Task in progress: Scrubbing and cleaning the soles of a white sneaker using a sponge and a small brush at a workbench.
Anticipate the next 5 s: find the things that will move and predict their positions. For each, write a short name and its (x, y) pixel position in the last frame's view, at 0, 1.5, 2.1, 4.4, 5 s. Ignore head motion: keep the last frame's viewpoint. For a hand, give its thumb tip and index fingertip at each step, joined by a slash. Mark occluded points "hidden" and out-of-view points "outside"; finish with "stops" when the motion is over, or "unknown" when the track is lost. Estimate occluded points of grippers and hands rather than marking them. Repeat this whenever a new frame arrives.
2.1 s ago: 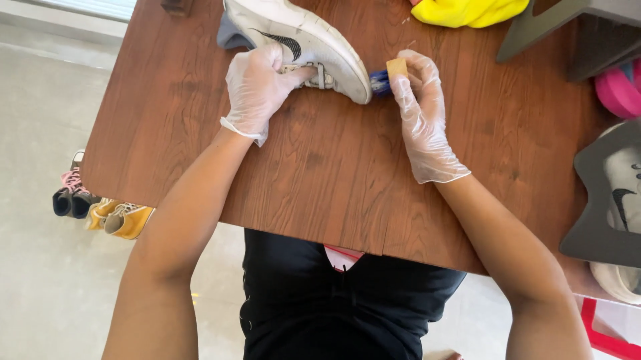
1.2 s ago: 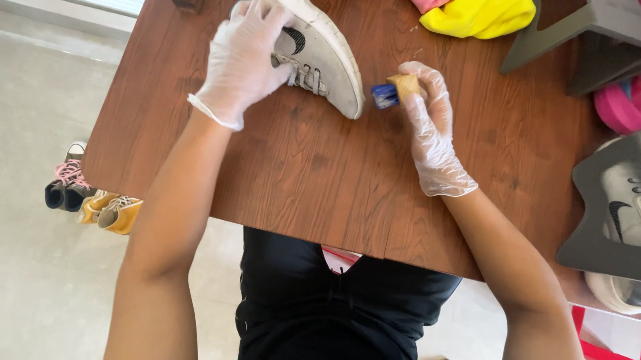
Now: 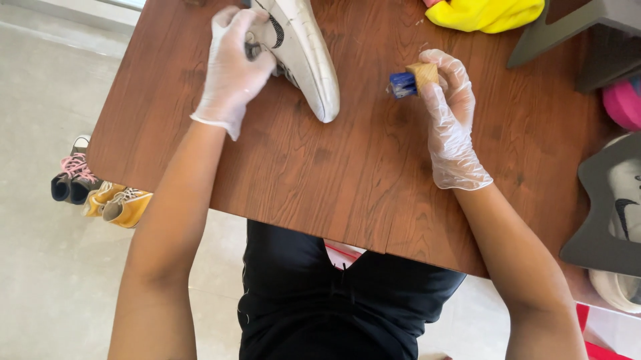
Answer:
white sneaker with black swoosh: (298, 48) (341, 65) (343, 57) (356, 8) outside
wooden brush with blue bristles: (417, 79) (365, 116) (435, 32) hidden outside
left hand: (263, 57)/(270, 19) (318, 50)/(306, 48) (330, 33)/(338, 26) (378, 51)/outside (442, 21)/outside
right hand: (428, 82)/(426, 59) (356, 160)/(367, 119) (435, 61)/(462, 8) unknown

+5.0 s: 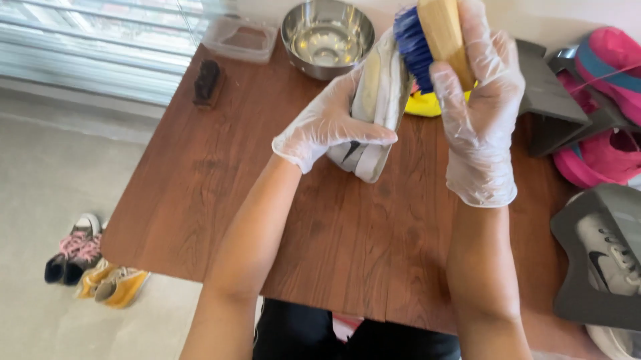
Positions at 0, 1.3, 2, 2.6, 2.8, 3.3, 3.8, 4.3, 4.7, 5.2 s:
white sneaker with black swoosh: (373, 105) (366, 108) (358, 110) (362, 110) (364, 105) (367, 105) (359, 94) (367, 96) (377, 106) (358, 99)
wooden brush with blue bristles: (436, 42) (418, 54) (395, 60) (396, 59) (413, 65) (413, 81) (410, 98) (405, 87) (413, 28) (394, 70)
left hand: (398, 133)/(404, 67) (388, 141)/(394, 69) (380, 138)/(384, 75) (389, 134)/(389, 69) (405, 126)/(392, 33) (412, 123)/(386, 23) (399, 101)/(359, 13) (404, 112)/(388, 33) (408, 127)/(399, 51) (377, 128)/(378, 65)
right hand: (437, 68)/(470, 2) (432, 78)/(443, 21) (409, 77)/(425, 26) (413, 76)/(428, 27) (415, 89)/(436, 2) (419, 99)/(439, 13) (417, 114)/(424, 50) (410, 110)/(419, 52) (425, 49)/outside (407, 82)/(411, 58)

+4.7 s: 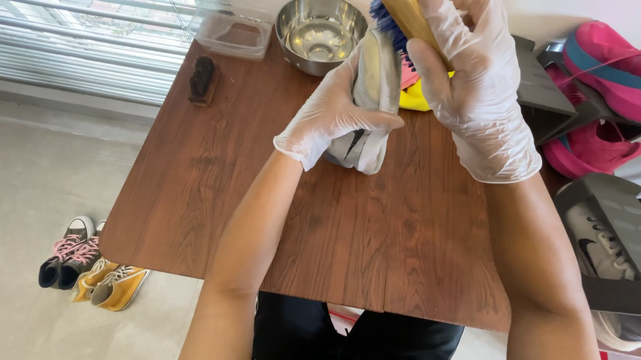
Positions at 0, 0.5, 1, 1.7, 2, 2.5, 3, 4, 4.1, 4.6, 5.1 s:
white sneaker with black swoosh: (373, 100) (354, 94) (362, 104) (374, 101) (380, 103) (385, 107) (386, 105) (382, 108) (387, 108) (380, 108) (377, 103)
wooden brush with blue bristles: (407, 22) (389, 64) (389, 40) (433, 58) (443, 60) (449, 49) (421, 41) (403, 38) (433, 5) (437, 46) (438, 47)
left hand: (403, 120)/(393, 46) (373, 121)/(373, 61) (370, 136)/(377, 82) (387, 129)/(393, 79) (392, 134)/(399, 86) (397, 134)/(405, 82) (400, 139)/(406, 82) (401, 143)/(407, 86) (402, 147)/(411, 69) (396, 139)/(398, 90) (392, 135)/(398, 76)
right hand: (418, 43)/outside (402, 76)/(405, 51) (409, 52)/(409, 7) (439, 73)/(463, 20) (450, 75)/(478, 21) (449, 75)/(479, 19) (447, 55)/outside (436, 52)/(434, 4) (448, 30)/outside (455, 64)/outside (451, 72)/(463, 12)

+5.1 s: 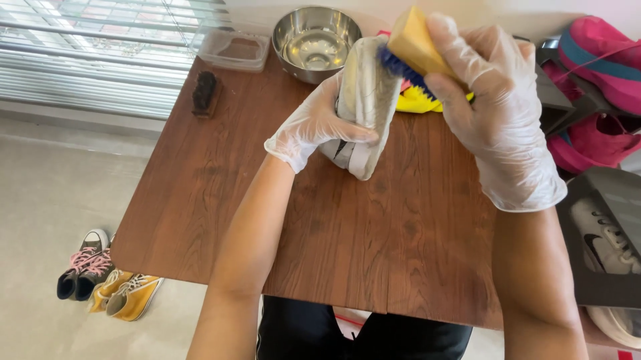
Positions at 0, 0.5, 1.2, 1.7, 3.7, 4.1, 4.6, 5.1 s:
wooden brush with blue bristles: (417, 52) (404, 68) (400, 54) (399, 43) (373, 33) (388, 47) (394, 29) (385, 47)
left hand: (380, 138)/(385, 81) (393, 123)/(370, 39) (401, 125)/(380, 31) (377, 136)/(381, 77) (376, 141)/(377, 70) (397, 140)/(388, 59) (398, 126)/(387, 57) (398, 119)/(373, 26)
right hand: (433, 75)/(436, 18) (418, 88)/(424, 33) (413, 75)/(418, 16) (419, 60)/(417, 11) (403, 44)/(381, 9) (412, 57)/(396, 10) (406, 39)/outside (400, 56)/(397, 4)

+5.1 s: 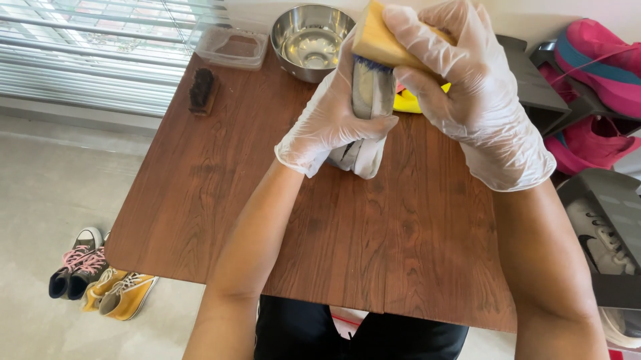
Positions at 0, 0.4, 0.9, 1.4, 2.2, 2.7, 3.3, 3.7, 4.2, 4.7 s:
white sneaker with black swoosh: (369, 106) (368, 102) (364, 98) (367, 99) (367, 99) (364, 96) (366, 102) (365, 103) (363, 99) (357, 93)
wooden brush with blue bristles: (389, 45) (391, 24) (378, 25) (384, 15) (386, 18) (382, 11) (381, 16) (380, 15) (376, 15) (376, 7)
left hand: (399, 118)/(376, 24) (390, 119)/(371, 17) (384, 113)/(365, 18) (390, 110)/(372, 23) (395, 110)/(361, 16) (394, 108)/(364, 11) (393, 107)/(375, 7) (391, 109)/(370, 6) (390, 103)/(359, 8) (384, 98)/(351, 6)
right hand: (403, 55)/(402, 2) (412, 42)/outside (398, 46)/(388, 4) (395, 33)/outside (399, 37)/outside (392, 35)/outside (391, 37)/outside (387, 43)/outside (387, 39)/outside (385, 27)/outside

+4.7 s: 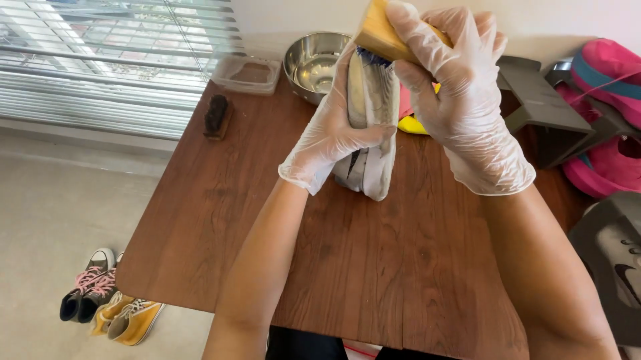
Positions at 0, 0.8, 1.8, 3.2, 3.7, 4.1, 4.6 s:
white sneaker with black swoosh: (371, 120) (375, 126) (348, 125) (349, 143) (369, 126) (388, 127) (394, 144)
wooden brush with blue bristles: (389, 36) (397, 43) (370, 105) (358, 121) (386, 141) (429, 131) (451, 139)
left hand: (398, 125)/(363, 36) (392, 141)/(377, 51) (341, 129)/(348, 81) (338, 124)/(353, 89) (399, 102)/(381, 82) (404, 148)/(384, 76) (387, 154)/(385, 119)
right hand: (398, 55)/(397, 8) (415, 56)/(409, 6) (373, 126)/(376, 86) (379, 113)/(372, 95) (393, 149)/(397, 123) (427, 132)/(434, 118) (458, 132)/(460, 128)

